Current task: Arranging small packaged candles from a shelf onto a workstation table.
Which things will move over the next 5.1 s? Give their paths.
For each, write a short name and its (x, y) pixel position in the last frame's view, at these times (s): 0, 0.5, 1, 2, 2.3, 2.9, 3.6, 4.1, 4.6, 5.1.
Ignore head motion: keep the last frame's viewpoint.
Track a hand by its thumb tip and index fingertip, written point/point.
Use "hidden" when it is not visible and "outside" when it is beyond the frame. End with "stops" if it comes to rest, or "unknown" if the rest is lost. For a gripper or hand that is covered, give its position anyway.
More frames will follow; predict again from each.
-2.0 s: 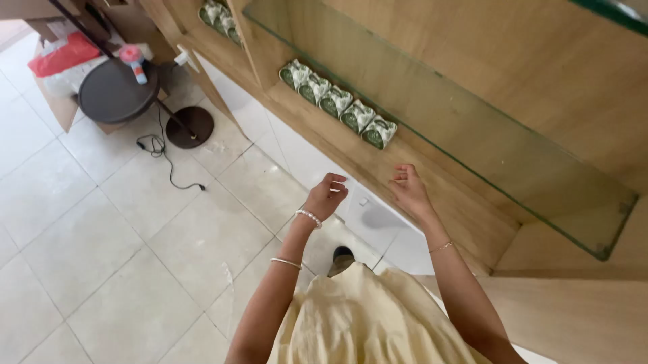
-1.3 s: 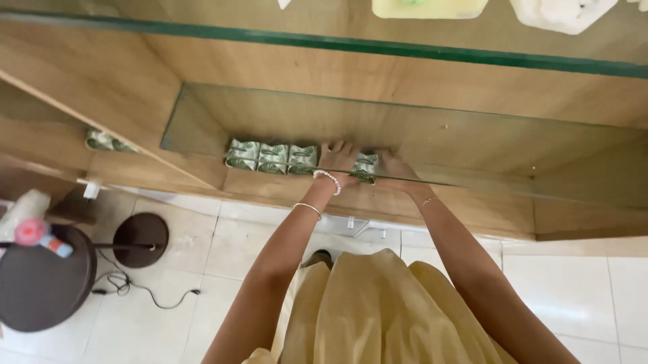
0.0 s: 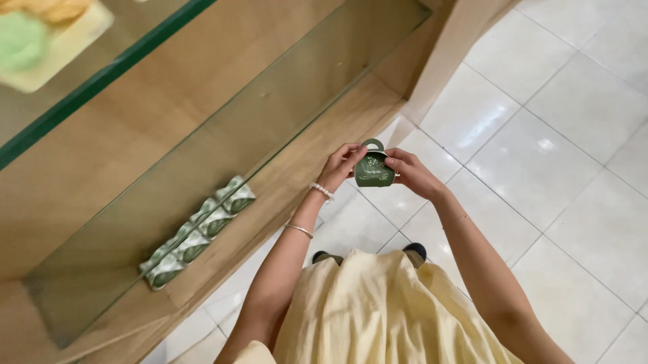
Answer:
green and white candle gift box: (374, 168) (585, 114) outside outside outside outside outside outside outside outside
left hand: (362, 150)/(364, 148) (562, 104)/(552, 98) (636, 25)/(622, 33) outside outside outside outside outside outside outside
right hand: (387, 159)/(377, 158) (621, 104)/(579, 105) outside outside outside outside outside outside outside outside

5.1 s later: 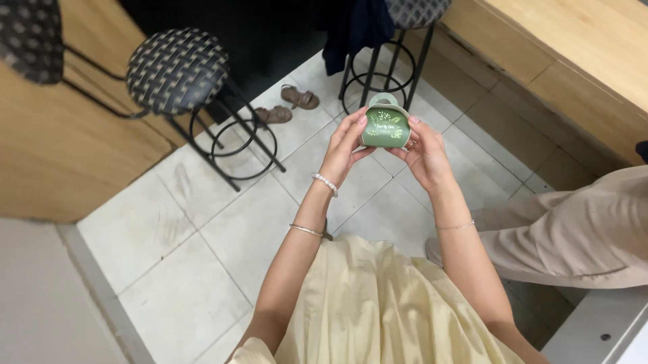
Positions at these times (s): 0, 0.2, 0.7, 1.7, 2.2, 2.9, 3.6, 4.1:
green and white candle gift box: (386, 126) (411, 52) outside outside outside outside outside outside
left hand: (361, 119)/(369, 109) (388, 37)/(398, 38) outside outside outside/(569, 4) (556, 15)/(550, 19) (556, 4)/(549, 8) outside
right hand: (417, 120)/(398, 120) (441, 40)/(424, 44) outside outside outside outside outside outside

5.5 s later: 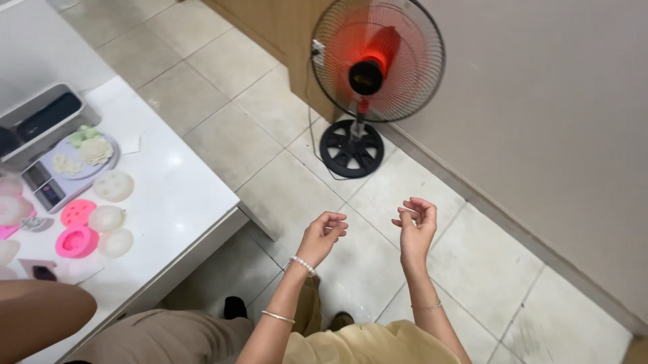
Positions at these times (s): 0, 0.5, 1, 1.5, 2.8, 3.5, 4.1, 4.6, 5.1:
left hand: (340, 227)/(344, 218) (281, 111)/(282, 105) (224, 11)/(221, 11) outside outside outside outside outside outside
right hand: (405, 211)/(412, 200) (317, 93)/(318, 85) outside outside outside outside outside outside outside

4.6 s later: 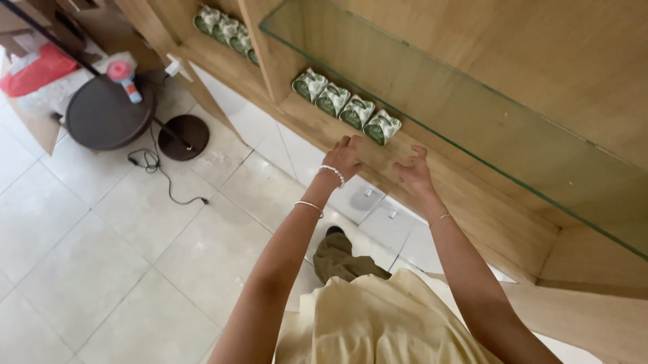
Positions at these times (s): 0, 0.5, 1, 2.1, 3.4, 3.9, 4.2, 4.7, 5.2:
green and white candle gift box: (382, 127) (383, 131) (382, 147) outside outside outside outside hidden hidden
left hand: (361, 165)/(361, 139) (370, 122)/(383, 109) (364, 146)/(388, 128) (509, 354)/(504, 361) outside outside outside unknown
right hand: (395, 164)/(412, 146) (380, 150)/(400, 121) (381, 163)/(400, 142) outside outside outside unknown

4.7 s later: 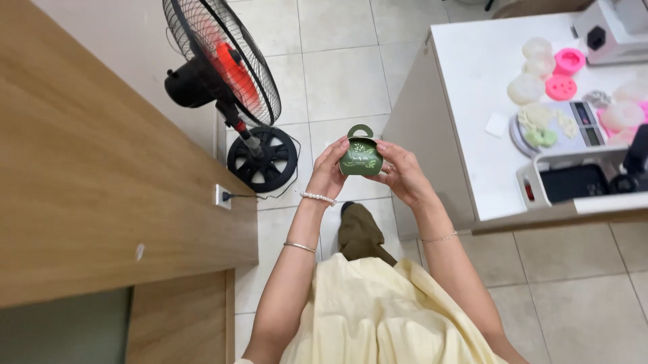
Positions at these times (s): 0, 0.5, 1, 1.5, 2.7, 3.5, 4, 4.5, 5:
green and white candle gift box: (360, 156) outside outside outside outside outside outside outside outside
left hand: (342, 145)/(349, 137) outside outside outside outside outside outside outside outside
right hand: (382, 145)/(371, 143) outside outside outside outside outside outside outside outside

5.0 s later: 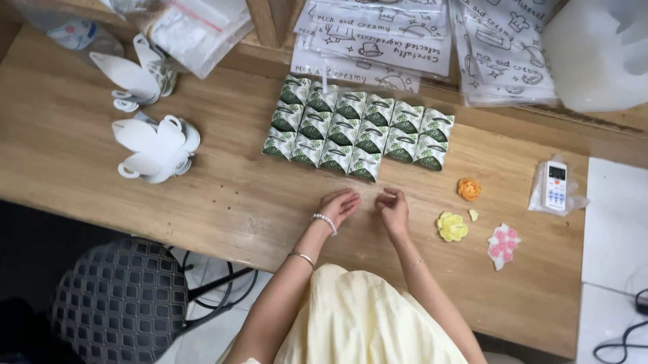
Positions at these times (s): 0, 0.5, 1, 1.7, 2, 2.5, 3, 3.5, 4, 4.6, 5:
left hand: (347, 193)/(350, 191) (300, 263)/(301, 259) outside outside outside outside outside outside outside outside outside
right hand: (378, 206)/(385, 190) (314, 250)/(310, 244) (231, 347)/(224, 345) outside outside outside outside outside outside outside outside

